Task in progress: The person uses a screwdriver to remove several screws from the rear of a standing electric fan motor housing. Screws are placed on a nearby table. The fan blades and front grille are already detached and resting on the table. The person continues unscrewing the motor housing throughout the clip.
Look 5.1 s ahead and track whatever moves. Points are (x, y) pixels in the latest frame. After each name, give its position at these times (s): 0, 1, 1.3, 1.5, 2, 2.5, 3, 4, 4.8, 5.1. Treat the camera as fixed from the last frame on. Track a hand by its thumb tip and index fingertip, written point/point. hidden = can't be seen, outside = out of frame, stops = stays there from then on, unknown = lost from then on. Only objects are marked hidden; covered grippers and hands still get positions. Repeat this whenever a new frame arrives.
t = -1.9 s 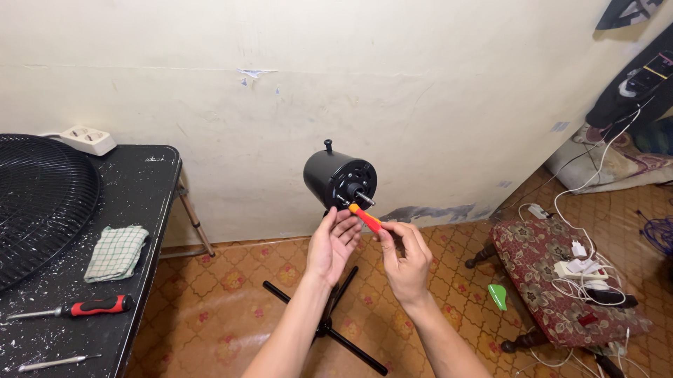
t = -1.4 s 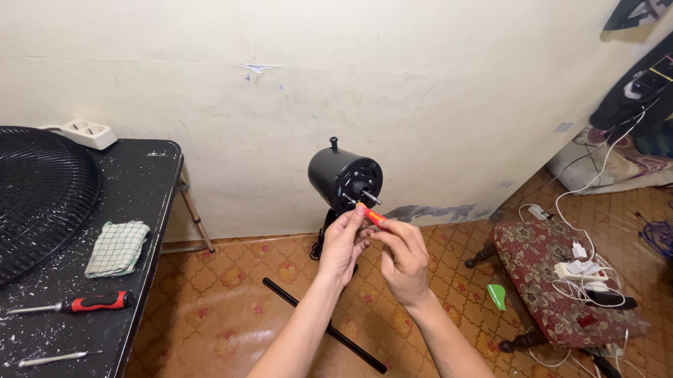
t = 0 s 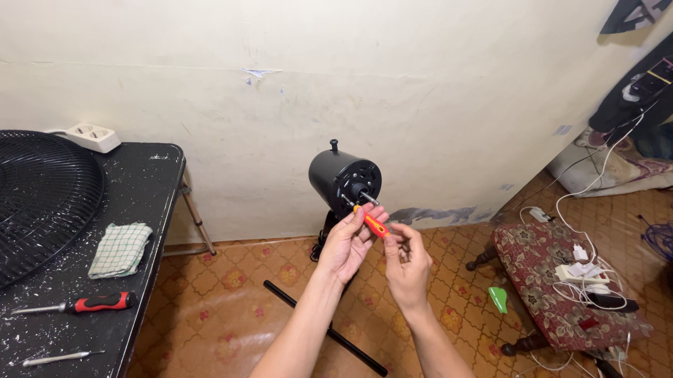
right hand: (388, 237)/(392, 226) (383, 239)/(388, 228) (381, 241)/(384, 229) (379, 240)/(382, 228) (381, 248)/(375, 232) (384, 241)/(388, 230) (382, 245)/(386, 228) (375, 245)/(380, 227) (377, 241)/(385, 226) (382, 243)/(380, 230)

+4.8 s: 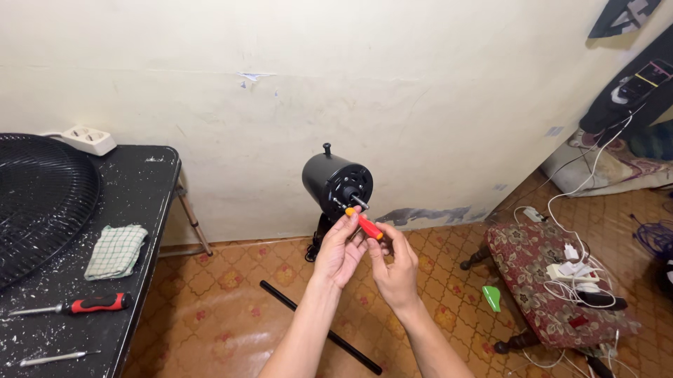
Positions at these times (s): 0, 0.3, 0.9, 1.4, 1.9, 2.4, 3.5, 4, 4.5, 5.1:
red and yellow screwdriver: (362, 220) (360, 218) (359, 217) (357, 218) (356, 220) (359, 219) (364, 243) (370, 248) (389, 239) (378, 231)
small silver screw: (335, 201) (335, 201) (335, 201) (338, 203) (338, 201) (340, 202) (344, 211) (346, 216) (365, 237) (362, 229)
left hand: (350, 216)/(358, 208) (346, 216)/(356, 210) (331, 212)/(351, 208) (332, 211)/(341, 206) (334, 205)/(341, 203) (333, 209)/(340, 206) (339, 216)/(347, 215) (336, 222)/(343, 220) (357, 238)/(364, 239) (328, 228)/(353, 225)
right hand: (371, 239)/(379, 224) (376, 241)/(374, 229) (372, 234)/(376, 222) (371, 239)/(370, 228) (369, 241)/(373, 225) (372, 239)/(374, 226) (362, 253)/(368, 233) (372, 255)/(369, 239) (370, 239)/(364, 236) (361, 231)/(358, 227)

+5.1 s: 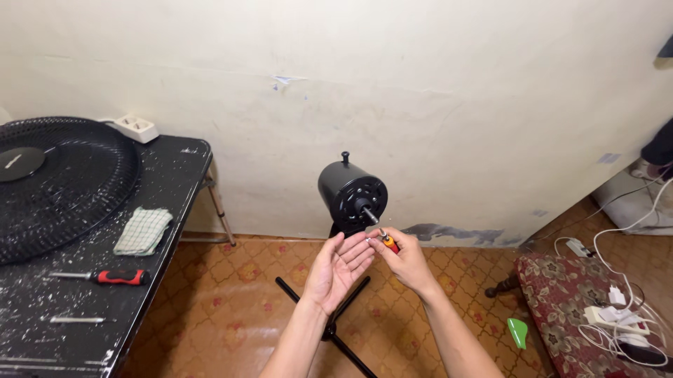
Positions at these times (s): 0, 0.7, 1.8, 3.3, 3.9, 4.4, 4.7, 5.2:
red and yellow screwdriver: (389, 243) (220, 271) (178, 297) (295, 274) (295, 272) (237, 296) (247, 289) (283, 266)
small silver screw: (370, 238) (175, 290) hidden hidden outside outside stops
left hand: (338, 233)/(365, 233) (188, 289)/(199, 270) outside outside outside outside outside outside
right hand: (372, 240)/(370, 236) (205, 278)/(201, 269) (168, 309)/(164, 299) (283, 278)/(279, 271) (289, 281)/(279, 267) (236, 304)/(222, 288) (248, 298)/(235, 281) (285, 276)/(274, 257)

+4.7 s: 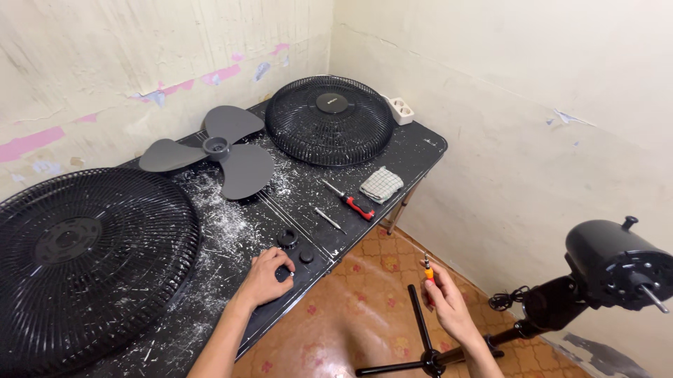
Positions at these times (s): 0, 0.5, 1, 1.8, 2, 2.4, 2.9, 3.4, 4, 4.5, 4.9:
red and yellow screwdriver: (429, 276) (469, 279) (575, 326) (658, 357) (626, 350) (603, 332) (602, 328) (602, 328) (621, 328) (609, 327) (615, 323)
left hand: (289, 280)/(289, 271) (281, 256)/(283, 252) (415, 238)/(417, 240) (588, 287)/(636, 251) (586, 300)/(632, 251) (586, 307)/(623, 248) (585, 307)/(621, 248) (585, 306)/(620, 248) (572, 292)/(561, 275) (595, 308)/(604, 314) (598, 310)/(608, 320)
right hand: (427, 283)/(422, 263) (467, 289)/(464, 267) (574, 333)/(578, 317) outside/(659, 361) (640, 359)/(625, 351) (616, 339)/(601, 333) (614, 334)/(598, 331) (614, 334)/(600, 329) (620, 339)/(645, 333) (615, 342)/(643, 339) (631, 350)/(635, 335)

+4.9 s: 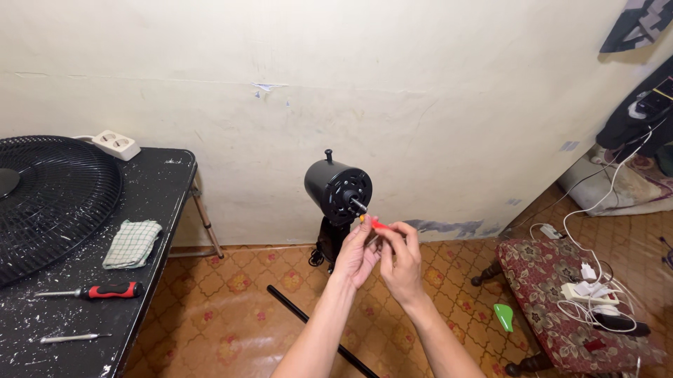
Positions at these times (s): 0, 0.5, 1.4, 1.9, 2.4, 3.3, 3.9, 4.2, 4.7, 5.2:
left hand: (364, 219)/(375, 220) (365, 219)/(371, 216) (364, 220)/(371, 216) (349, 215)/(362, 208) (349, 214)/(357, 210) (346, 214)/(357, 205) stops

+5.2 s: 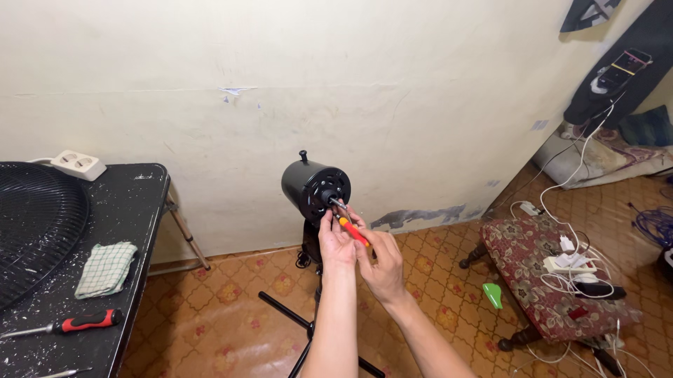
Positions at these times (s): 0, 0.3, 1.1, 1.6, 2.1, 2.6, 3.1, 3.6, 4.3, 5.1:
red and yellow screwdriver: (349, 228) (351, 225) (359, 236) (363, 246) (390, 232) (386, 231) (369, 257) (395, 251) (378, 274) (355, 269)
small silver screw: hidden hidden (340, 221) (346, 223) (367, 222) (369, 228) (350, 257) (348, 258) (315, 272) (288, 273)
left hand: (329, 211)/(339, 201) (327, 213)/(340, 205) (333, 218)/(342, 214) (342, 224)/(351, 221) (360, 224)/(369, 225) (361, 228)/(371, 228) (316, 225)/(364, 209) (308, 229)/(358, 208) (265, 244)/(324, 214) (233, 250)/(293, 215)
right hand: (358, 242)/(362, 229) (363, 244)/(361, 232) (368, 254)/(372, 244) (361, 253)/(362, 234) (376, 230)/(376, 220) (375, 233)/(374, 222) (357, 266)/(352, 250) (384, 245)/(372, 245) (373, 261)/(345, 255) (346, 265)/(332, 259)

